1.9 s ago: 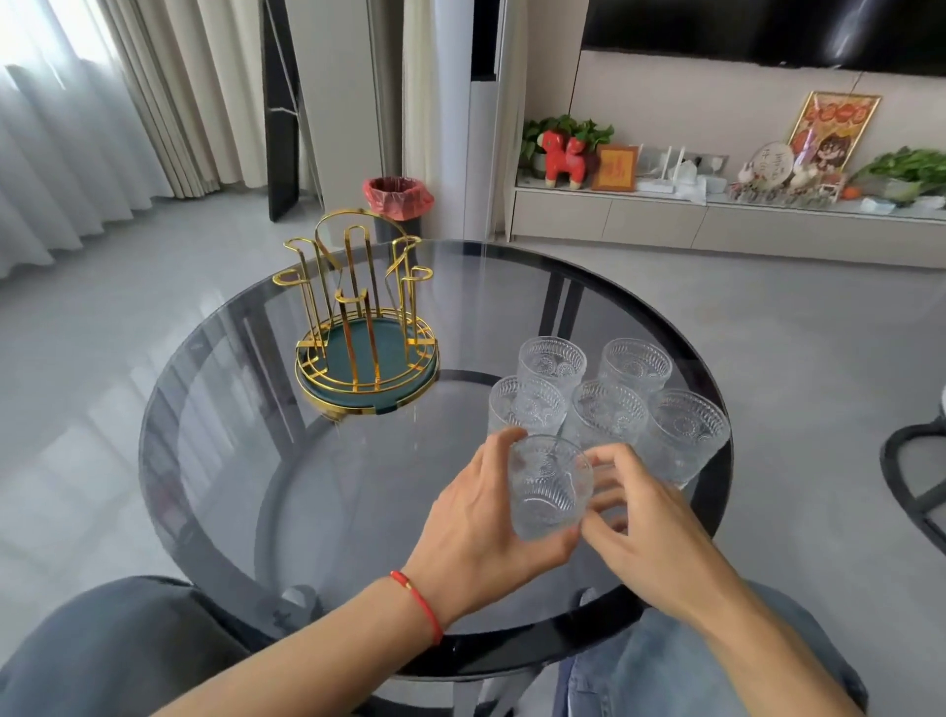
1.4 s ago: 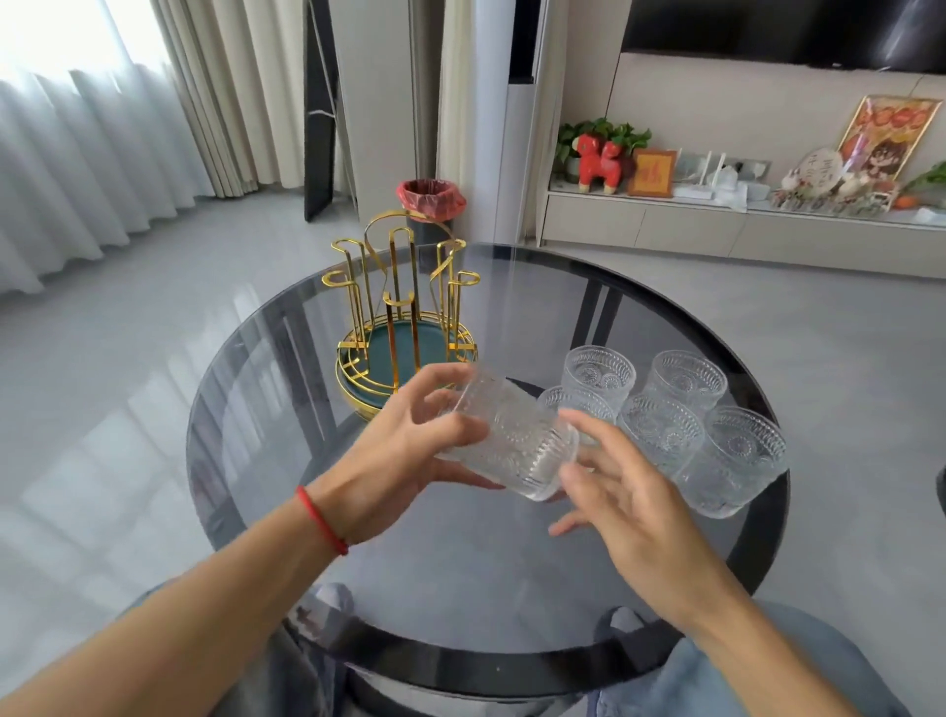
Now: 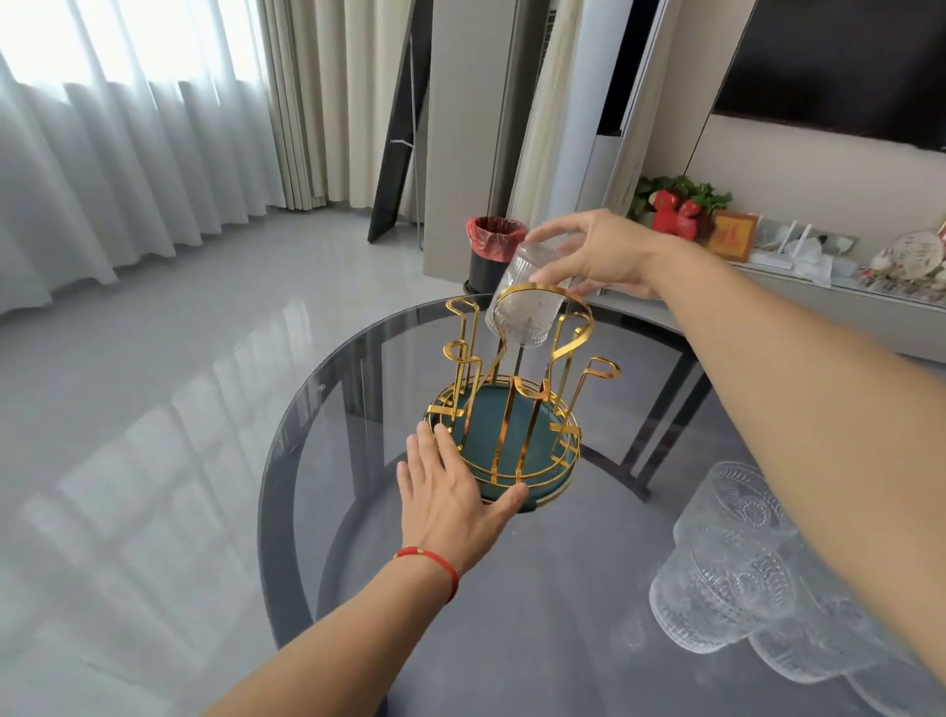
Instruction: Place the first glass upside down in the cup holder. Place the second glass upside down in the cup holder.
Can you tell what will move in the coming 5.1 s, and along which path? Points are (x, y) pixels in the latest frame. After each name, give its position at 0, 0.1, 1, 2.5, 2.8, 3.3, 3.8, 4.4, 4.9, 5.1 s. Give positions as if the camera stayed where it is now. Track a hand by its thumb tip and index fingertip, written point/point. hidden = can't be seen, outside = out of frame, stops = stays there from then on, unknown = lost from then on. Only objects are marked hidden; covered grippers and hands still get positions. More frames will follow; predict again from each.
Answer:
clear ribbed glass: (528, 294) (518, 312) (518, 335) stops
clear ribbed glass: (720, 594) (720, 594) (720, 594) (652, 573) (610, 498) (624, 314) (461, 262) (460, 335) stops
left hand: (525, 474)/(440, 416) (524, 473)/(441, 416) (531, 480)/(450, 413) (692, 622)/(640, 489) (631, 522)/(560, 457) (503, 525)/(508, 468) (495, 495)/(498, 470) (503, 490)/(499, 464) (502, 489)/(499, 467) (513, 474)/(514, 450)
right hand: (532, 289)/(523, 243) (531, 310)/(510, 264) (580, 293)/(568, 274) (657, 609)/(686, 497) (667, 506)/(629, 489) (669, 298)/(684, 260) (440, 226)/(476, 191) (444, 336)/(450, 280) (463, 319)/(463, 275) (521, 340)/(529, 271)

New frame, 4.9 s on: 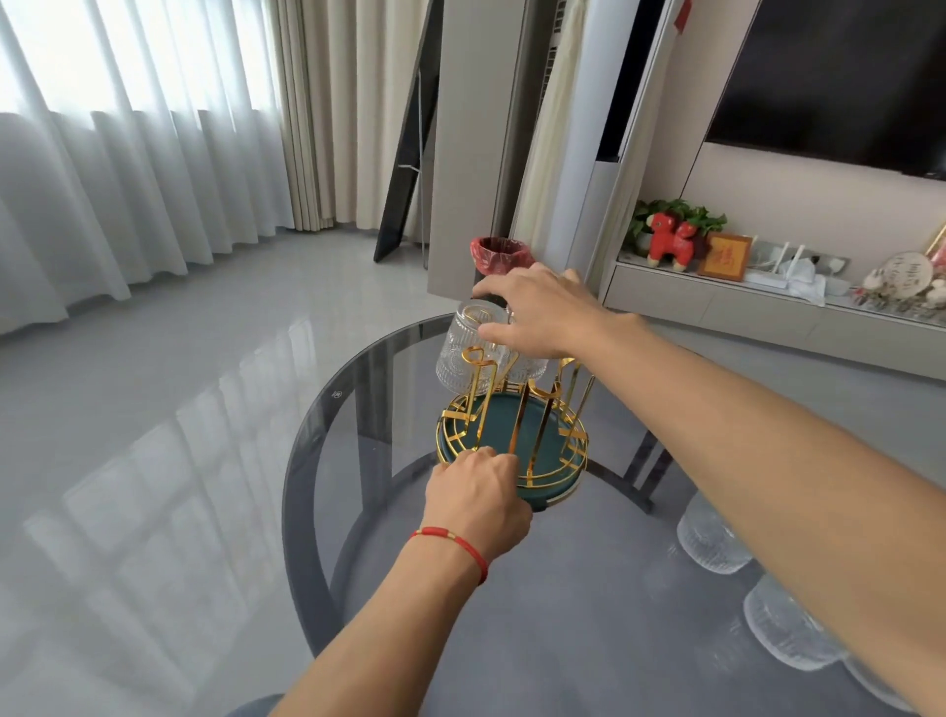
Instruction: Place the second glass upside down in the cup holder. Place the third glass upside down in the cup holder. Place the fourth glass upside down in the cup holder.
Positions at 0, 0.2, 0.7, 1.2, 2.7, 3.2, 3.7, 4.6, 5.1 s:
clear ribbed glass: (717, 534) (717, 534) (717, 534) (706, 507) (642, 298) (595, 334) (579, 357) stops
clear ribbed glass: (795, 624) (795, 624) (795, 624) (795, 624) (795, 624) (795, 624) (795, 624) (814, 605) (795, 603)
left hand: (514, 488)/(511, 468) (526, 472)/(526, 451) (610, 518)/(613, 487) (619, 531)/(617, 494) (574, 563)/(550, 507) (570, 563)/(552, 509) (565, 551)/(550, 506) (658, 612)/(697, 554) (695, 638)/(702, 550)
right hand: (477, 326)/(476, 286) (534, 344)/(540, 281) (705, 504)/(735, 438) (674, 532)/(695, 450) (638, 271)/(671, 251) (588, 334)/(595, 287) (574, 366)/(578, 307) (824, 578)/(853, 552) (782, 636)/(805, 538)

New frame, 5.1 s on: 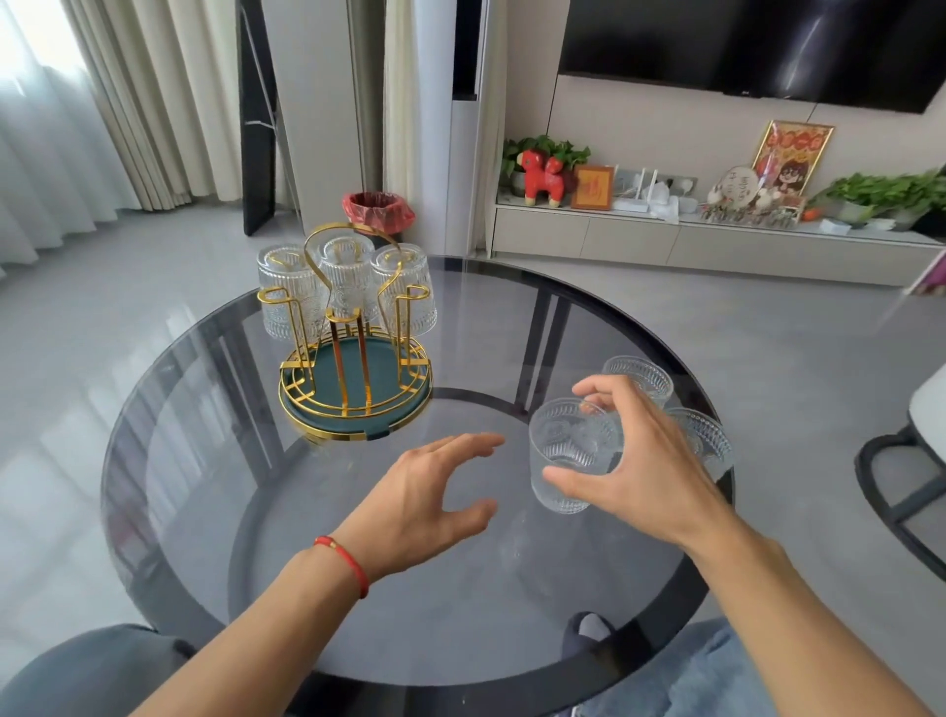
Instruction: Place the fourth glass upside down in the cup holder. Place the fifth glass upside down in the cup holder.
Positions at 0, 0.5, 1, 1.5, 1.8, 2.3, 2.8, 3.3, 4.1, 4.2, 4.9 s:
clear ribbed glass: (572, 452) (435, 414) (446, 350) (282, 255) (280, 299) (285, 332) stops
clear ribbed glass: (698, 448) (698, 448) (698, 448) (698, 448) (698, 448) (698, 448) (698, 448) (698, 448) (472, 451) (443, 432) (440, 278)
left hand: (497, 500)/(501, 429) (446, 427)/(400, 376) (387, 434)/(368, 355) (383, 457)/(367, 403) (379, 455)/(365, 409) (378, 453)/(364, 410) (387, 411)/(378, 369) (479, 471)/(475, 406) (502, 488)/(470, 404) (483, 452)/(430, 391) (423, 462)/(401, 398)
right hand: (548, 477)/(572, 398) (490, 402)/(453, 414) (454, 334)/(471, 316) (245, 234)/(290, 174) (250, 282)/(286, 222) (251, 318)/(299, 270) (374, 330)/(379, 299) (622, 453)/(655, 399) (465, 452)/(494, 387) (489, 407)/(483, 396) (443, 270)/(491, 212)

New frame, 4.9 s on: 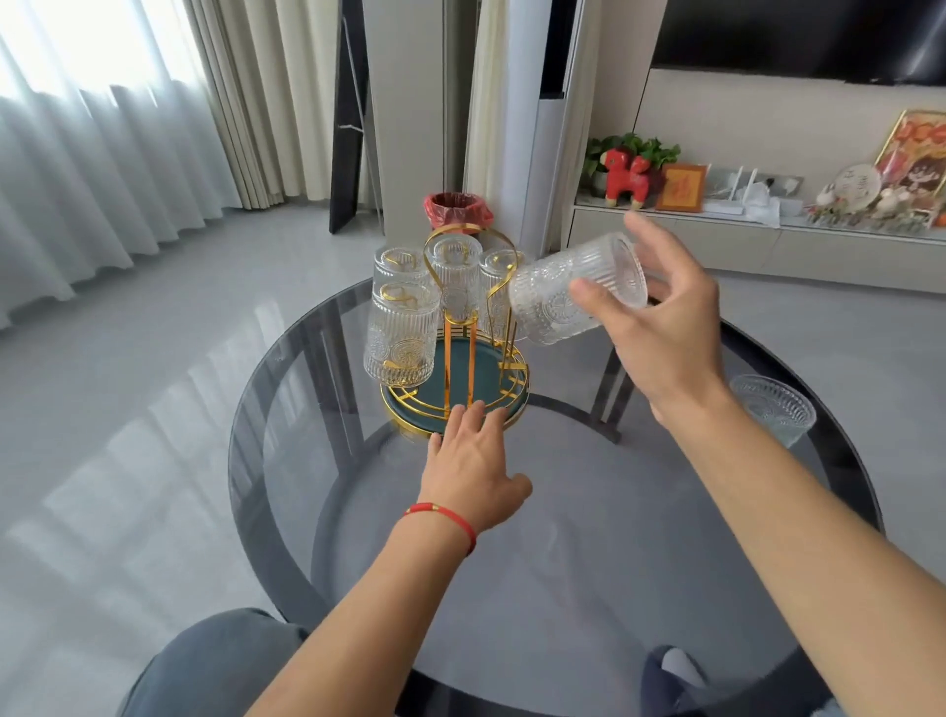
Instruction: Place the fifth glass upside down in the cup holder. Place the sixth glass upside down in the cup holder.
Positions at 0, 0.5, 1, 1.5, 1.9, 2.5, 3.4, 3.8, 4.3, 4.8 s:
clear ribbed glass: (578, 287) (514, 322) (519, 333) stops
clear ribbed glass: (769, 412) (769, 412) (769, 412) (769, 412) (744, 432) (543, 414) (477, 301) (462, 331) (458, 359) (461, 356)
left hand: (525, 474)/(502, 405) (525, 495)/(507, 417) (523, 471)/(513, 407) (587, 435)/(575, 452) (597, 452)/(592, 462) (527, 385)/(502, 378) (465, 411)/(463, 408) (480, 467)/(461, 435) (477, 478)/(462, 441) (507, 475)/(473, 400)
right hand: (575, 278)/(626, 216) (496, 322)/(519, 264) (510, 351)/(530, 275) (697, 434)/(715, 370) (716, 435)/(780, 363) (561, 414)/(565, 362) (461, 292)/(510, 227) (434, 321)/(471, 259) (431, 344)/(463, 299) (549, 304)/(543, 279)

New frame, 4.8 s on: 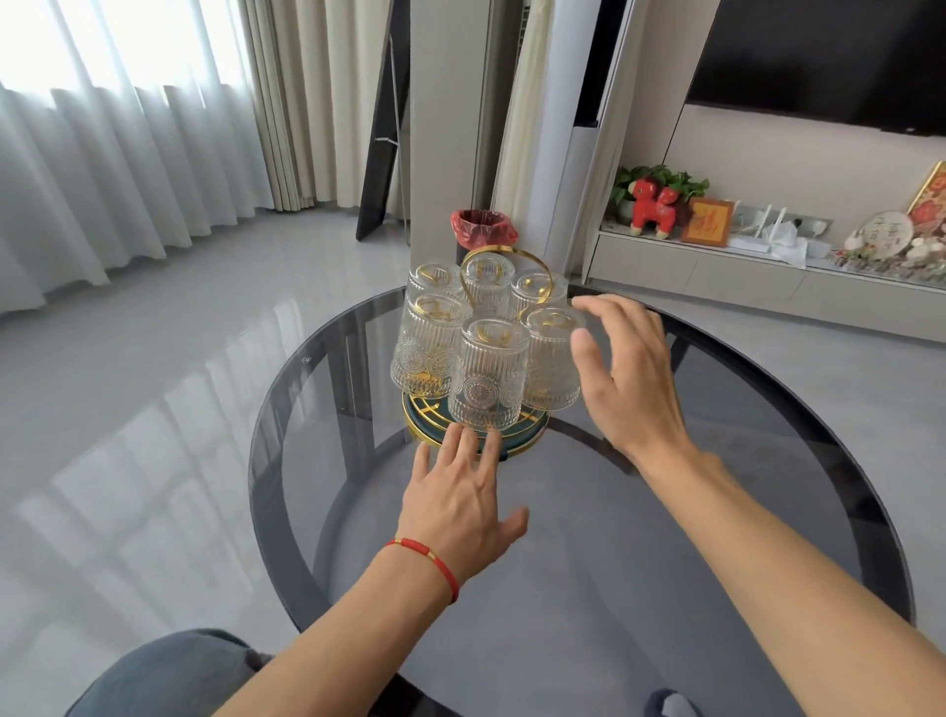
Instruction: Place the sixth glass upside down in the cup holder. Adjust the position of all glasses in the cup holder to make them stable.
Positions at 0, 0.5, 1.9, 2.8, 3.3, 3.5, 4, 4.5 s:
left hand: (525, 497)/(496, 418) (521, 511)/(510, 468) (514, 504)/(509, 465) (508, 500)/(504, 465) stops
right hand: (582, 330)/(577, 304) (564, 380)/(551, 322) (586, 371)/(568, 321) (588, 259)/(565, 247) (569, 238)/(539, 263) (573, 234)/(534, 278) (566, 236)/(538, 278) (576, 238)/(542, 278)

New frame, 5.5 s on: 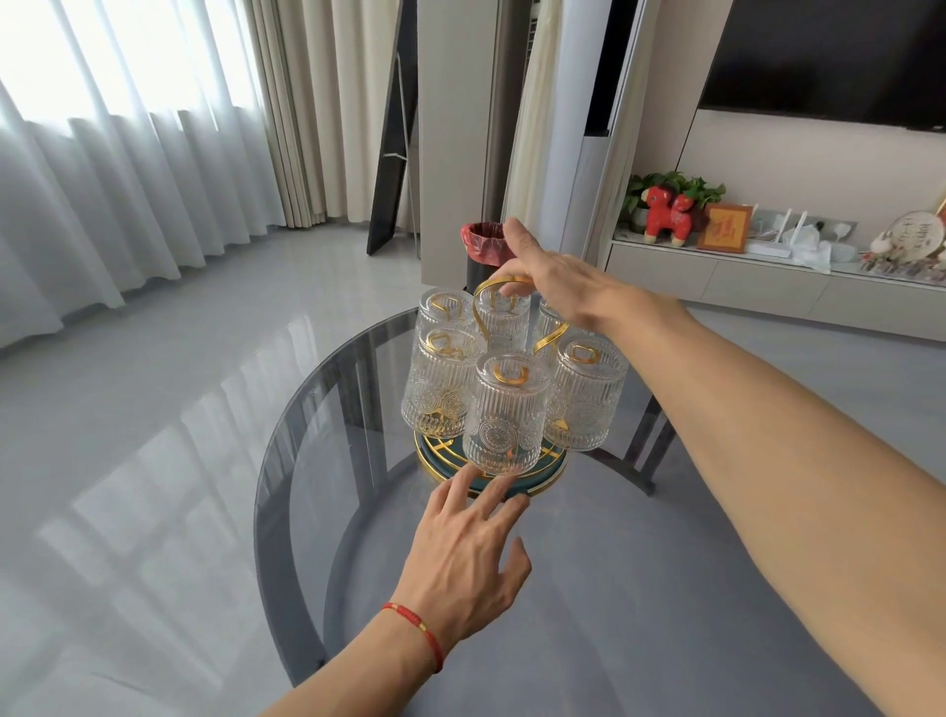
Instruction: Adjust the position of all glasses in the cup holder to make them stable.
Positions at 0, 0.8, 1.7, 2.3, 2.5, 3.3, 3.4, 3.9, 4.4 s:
clear ribbed glass: (503, 315) (500, 309) (500, 311) (479, 314) stops
clear ribbed glass: (445, 312) (445, 312) (445, 312) (445, 312) (445, 312) (431, 319) (430, 318) stops
right hand: (510, 218)/(484, 289) (494, 202)/(485, 288) (477, 216)/(496, 273) (483, 241)/(482, 283) (452, 228)/(453, 304) (412, 247)/(433, 302) (417, 244)/(436, 300) (413, 250)/(436, 306) (474, 327)/(471, 318)

